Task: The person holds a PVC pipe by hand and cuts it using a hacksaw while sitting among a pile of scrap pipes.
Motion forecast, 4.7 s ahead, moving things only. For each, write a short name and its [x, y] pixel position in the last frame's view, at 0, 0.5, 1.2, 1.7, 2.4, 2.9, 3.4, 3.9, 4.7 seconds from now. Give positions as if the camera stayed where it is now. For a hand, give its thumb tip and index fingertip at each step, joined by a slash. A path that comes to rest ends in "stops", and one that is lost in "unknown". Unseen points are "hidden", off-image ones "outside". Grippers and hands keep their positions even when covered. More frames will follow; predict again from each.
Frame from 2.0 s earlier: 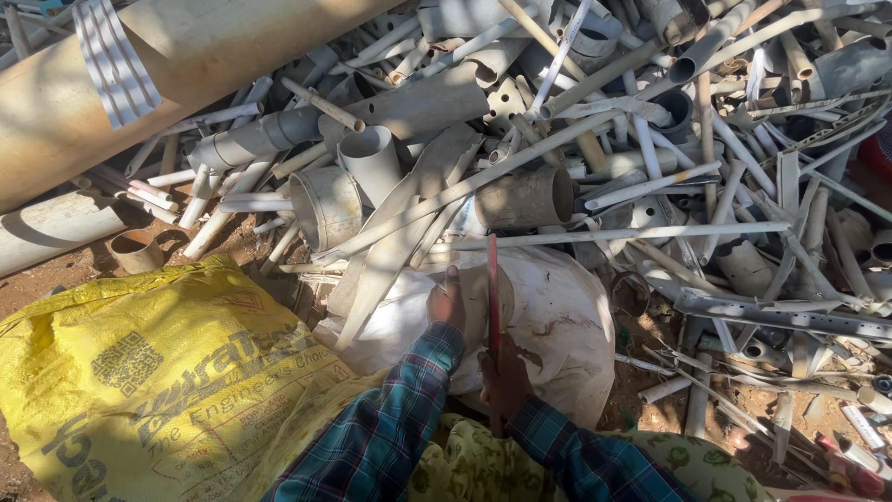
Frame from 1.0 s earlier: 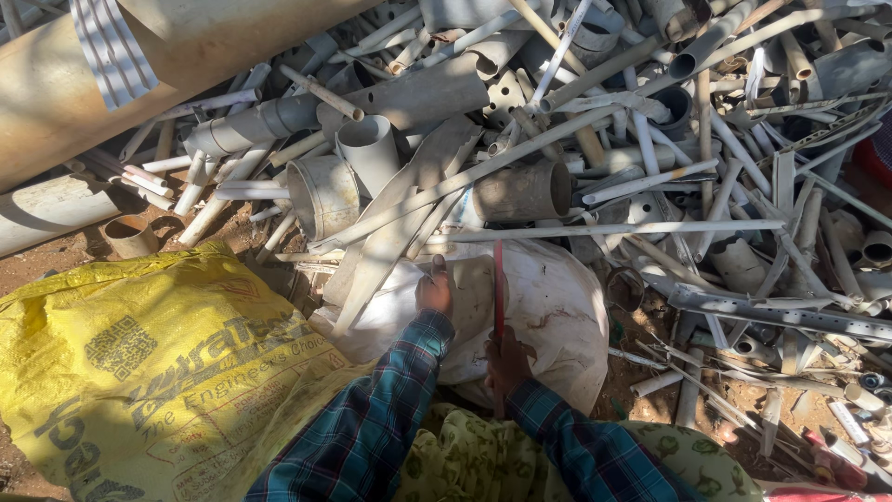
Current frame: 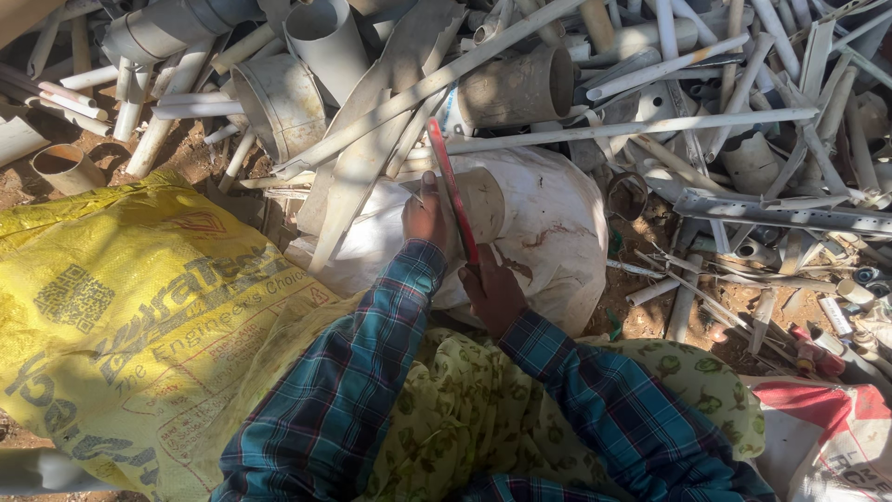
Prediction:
red hacksaw blade with brown handle: [463, 223] [486, 196] [618, 185] [666, 152] [716, 114] [538, 194] [461, 233] [482, 234] [475, 240]
curved grey PVC pipe fragment: [464, 208] [467, 200] [452, 200] [442, 222] [439, 233] [440, 232] [433, 222] [445, 217] [453, 219]
left hand: [427, 179]/[437, 210] [431, 174]/[445, 195] [458, 213]/[450, 186] [540, 248]/[511, 201] [597, 313]/[595, 286] [428, 227]/[396, 203] [392, 196]/[382, 213] [404, 183]/[415, 193] [403, 180]/[423, 188]
right hand: [469, 269]/[475, 258] [489, 243]/[479, 234] [612, 187]/[599, 176] [628, 180]/[619, 159] [602, 180]/[607, 156] [529, 224]/[532, 208] [476, 266]/[482, 254] [476, 269]/[483, 267] [474, 280]/[482, 274]

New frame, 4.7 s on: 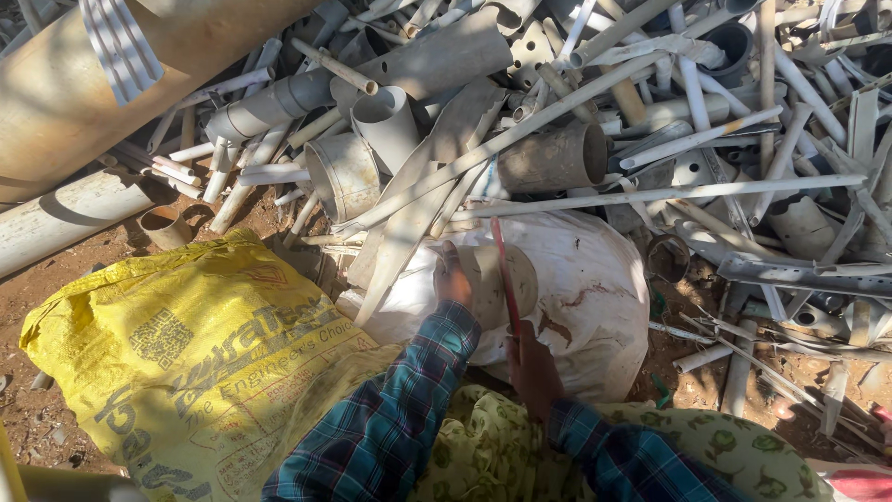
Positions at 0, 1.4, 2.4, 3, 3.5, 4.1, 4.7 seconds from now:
red hacksaw blade with brown handle: [510, 304] [528, 338] [502, 316] [528, 335] [514, 325] [521, 323] [512, 328]
left hand: [446, 246]/[464, 253] [465, 253]/[456, 261] [452, 253]/[458, 261] [459, 248]/[455, 257] [459, 255]/[462, 261] [454, 251]/[459, 255] [462, 255]/[461, 259]

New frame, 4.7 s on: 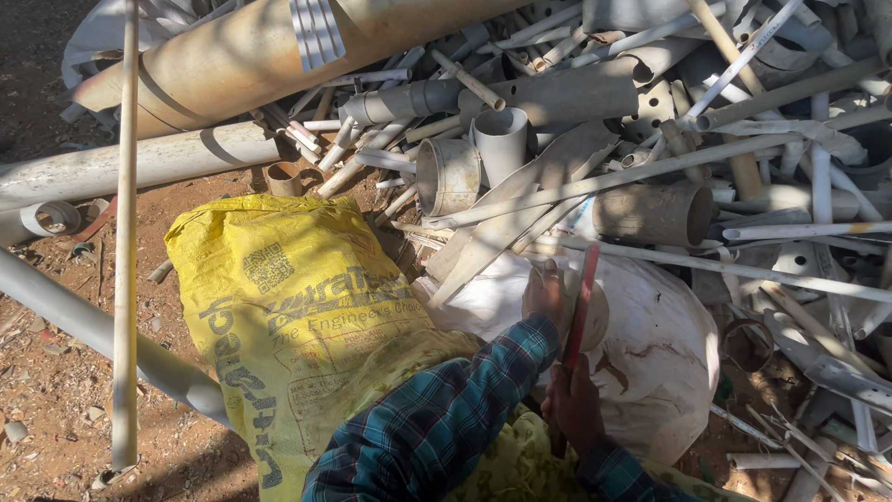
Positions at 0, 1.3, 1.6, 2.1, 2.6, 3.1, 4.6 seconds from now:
red hacksaw blade with brown handle: [576, 342] [667, 313] [582, 333] [579, 316] [574, 340] [453, 267] outside
curved grey PVC pipe fragment: [571, 307] [585, 305] [554, 295] [530, 246] [538, 249] [383, 254] hidden
left hand: [548, 258]/[542, 263] [576, 295]/[590, 273] [559, 263]/[574, 247] [496, 246]/[494, 204] [534, 261]/[505, 230] [364, 310]/[336, 259] [501, 376]/[507, 359]
right hand: [559, 361]/[564, 360] [645, 325]/[640, 323] [582, 347]/[576, 349] [578, 351]/[583, 326] [562, 360]/[566, 341] [450, 297]/[451, 281] outside

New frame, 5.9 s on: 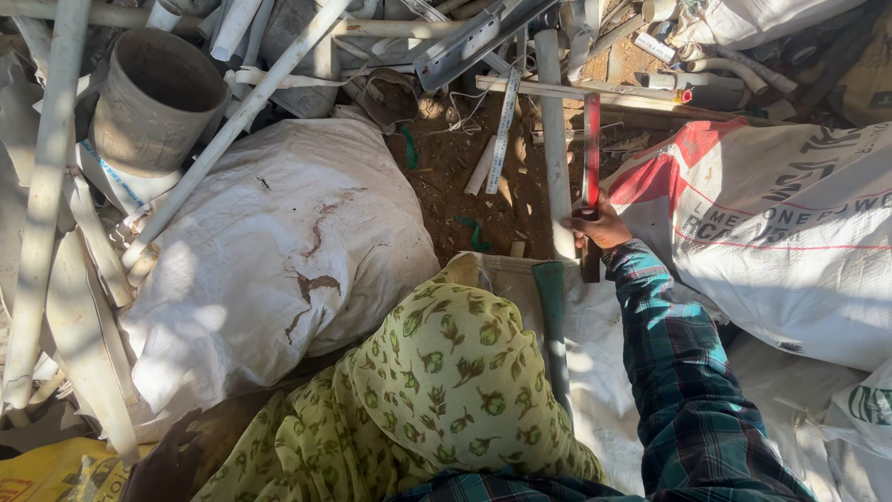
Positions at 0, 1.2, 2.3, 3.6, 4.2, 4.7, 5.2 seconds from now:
red hacksaw blade with brown handle: [591, 184] outside [156, 342] [219, 329] [190, 344] [192, 327] [266, 324]
long dirty grey PVC pipe: [553, 146] outside outside outside outside outside outside
left hand: [200, 437]/[194, 408] outside outside [53, 368]/outside outside [47, 375]/outside [53, 370]/[2, 365]
right hand: [563, 221]/[574, 196] [36, 347]/[9, 281] [183, 368]/[165, 340] [223, 363]/[227, 333] [213, 380]/[191, 345] [216, 370]/[202, 336] [257, 357]/[265, 327]

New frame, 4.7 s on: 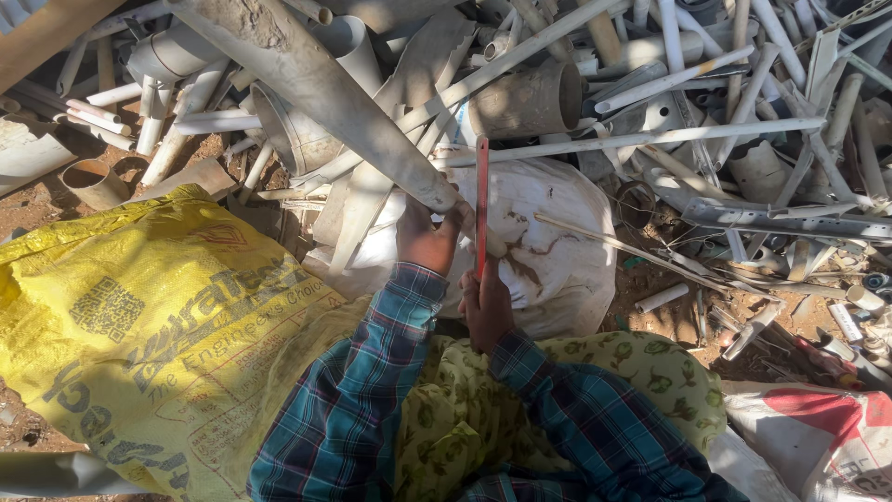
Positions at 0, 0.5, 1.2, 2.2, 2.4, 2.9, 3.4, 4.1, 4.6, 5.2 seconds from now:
red hacksaw blade with brown handle: [481, 244] [497, 279] [496, 271] [522, 264] [507, 246] [508, 247] [532, 271] [513, 255] [531, 274] [500, 253]
long dirty grey PVC pipe: [348, 114] [337, 131] [378, 124] [334, 193] [329, 196] [294, 200] [293, 206] [287, 211] [339, 187] [356, 139]
left hand: [460, 208]/[439, 182] [449, 207]/[427, 184] [470, 206]/[438, 187] [451, 204]/[421, 189] [458, 206]/[434, 196] [460, 205]/[443, 193] [439, 220]/[412, 192] [455, 207]/[436, 193] [464, 206]/[443, 192] [469, 213]/[452, 202]
right hand: [469, 281]/[479, 254] [476, 294]/[488, 281] [487, 300]/[500, 266] [515, 283]/[523, 255] [510, 279]/[517, 245] [512, 284]/[523, 250] [516, 289]/[529, 265] [509, 287]/[520, 257] [514, 288]/[526, 265] [506, 284]/[512, 249]

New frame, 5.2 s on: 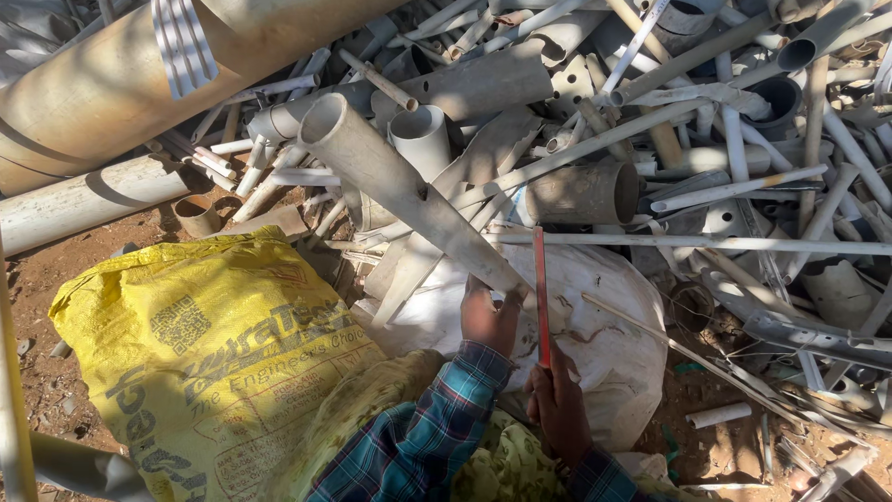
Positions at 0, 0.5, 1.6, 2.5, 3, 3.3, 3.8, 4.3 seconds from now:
red hacksaw blade with brown handle: [544, 335] [556, 351] [543, 343] [550, 373] [552, 362] [555, 364] [547, 357] [535, 345]
long dirty grey PVC pipe: [425, 209] [423, 227] [446, 230] [454, 210] [414, 228] [410, 240] [408, 247] [415, 242]
left hand: [518, 292]/[503, 278] [515, 290]/[498, 269] [529, 301]/[509, 273] [526, 290]/[505, 267] [524, 289]/[503, 271] [527, 299]/[518, 280] stops
right hand: [545, 368]/[556, 333] [544, 375]/[559, 347] [541, 382]/[548, 350] [533, 380]/[535, 368] [532, 378]/[544, 353] [534, 382]/[551, 355] [534, 377]/[547, 348] [530, 379]/[543, 347]

